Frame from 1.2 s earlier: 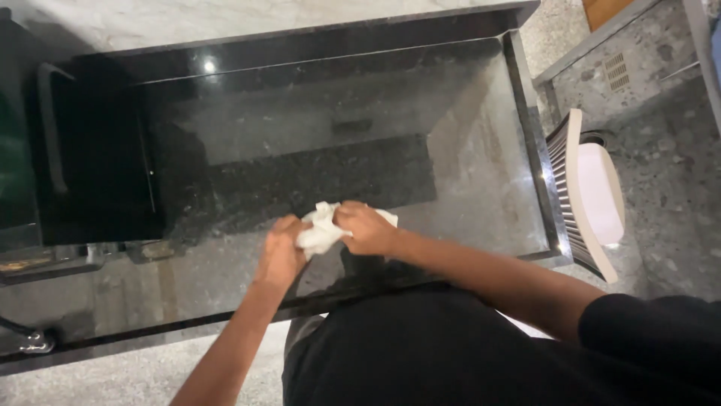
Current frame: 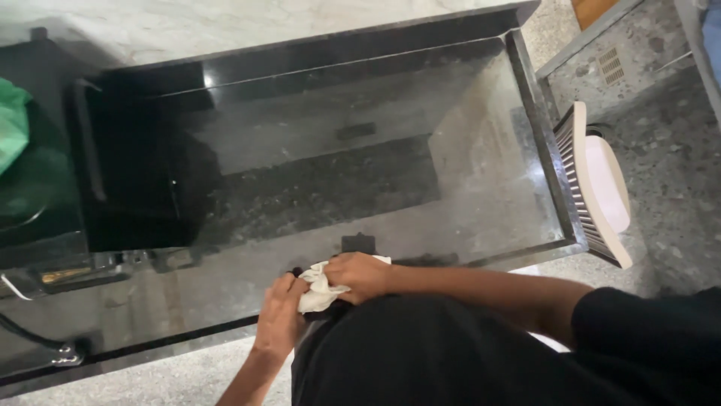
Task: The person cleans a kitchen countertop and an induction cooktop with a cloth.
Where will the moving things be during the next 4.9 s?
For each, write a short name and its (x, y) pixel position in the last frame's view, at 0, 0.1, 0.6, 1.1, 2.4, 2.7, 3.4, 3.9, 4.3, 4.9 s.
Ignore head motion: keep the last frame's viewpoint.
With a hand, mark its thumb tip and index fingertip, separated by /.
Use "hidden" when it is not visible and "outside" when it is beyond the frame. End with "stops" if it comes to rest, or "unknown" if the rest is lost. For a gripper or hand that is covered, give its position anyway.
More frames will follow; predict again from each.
white cloth: (320, 288) (315, 282) (287, 219) (250, 133) (198, 109) (215, 151) (253, 294) (217, 307) (202, 294) (183, 223)
left hand: (297, 303)/(309, 286) (296, 300)/(304, 281) (269, 239)/(276, 219) (232, 133)/(237, 129) (181, 109)/(185, 101) (197, 151)/(203, 141) (230, 300)/(240, 290) (192, 323)/(202, 305) (179, 307)/(187, 291) (178, 244)/(170, 231)
right hand: (338, 298)/(332, 286) (332, 293)/(323, 281) (309, 228)/(301, 219) (267, 144)/(261, 127) (220, 118)/(208, 102) (241, 157)/(233, 149) (278, 294)/(278, 287) (239, 313)/(242, 303) (229, 302)/(228, 291) (204, 245)/(204, 229)

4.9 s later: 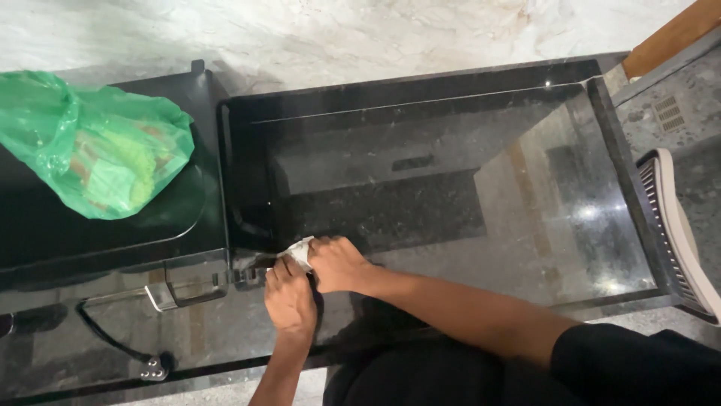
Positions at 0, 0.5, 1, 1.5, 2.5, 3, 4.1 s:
white cloth: (299, 253) (286, 212) (271, 142) (267, 124) (472, 115) (560, 110) (599, 204)
left hand: (294, 273)/(288, 260) (287, 232)/(275, 216) (267, 156)/(261, 149) (262, 138)/(263, 139) (459, 127)/(461, 122) (540, 127)/(542, 117) (572, 217)/(577, 210)
right hand: (317, 275)/(315, 259) (302, 230)/(304, 216) (284, 155)/(282, 149) (277, 137)/(276, 134) (480, 133)/(483, 124) (577, 123)/(577, 112) (615, 224)/(622, 214)

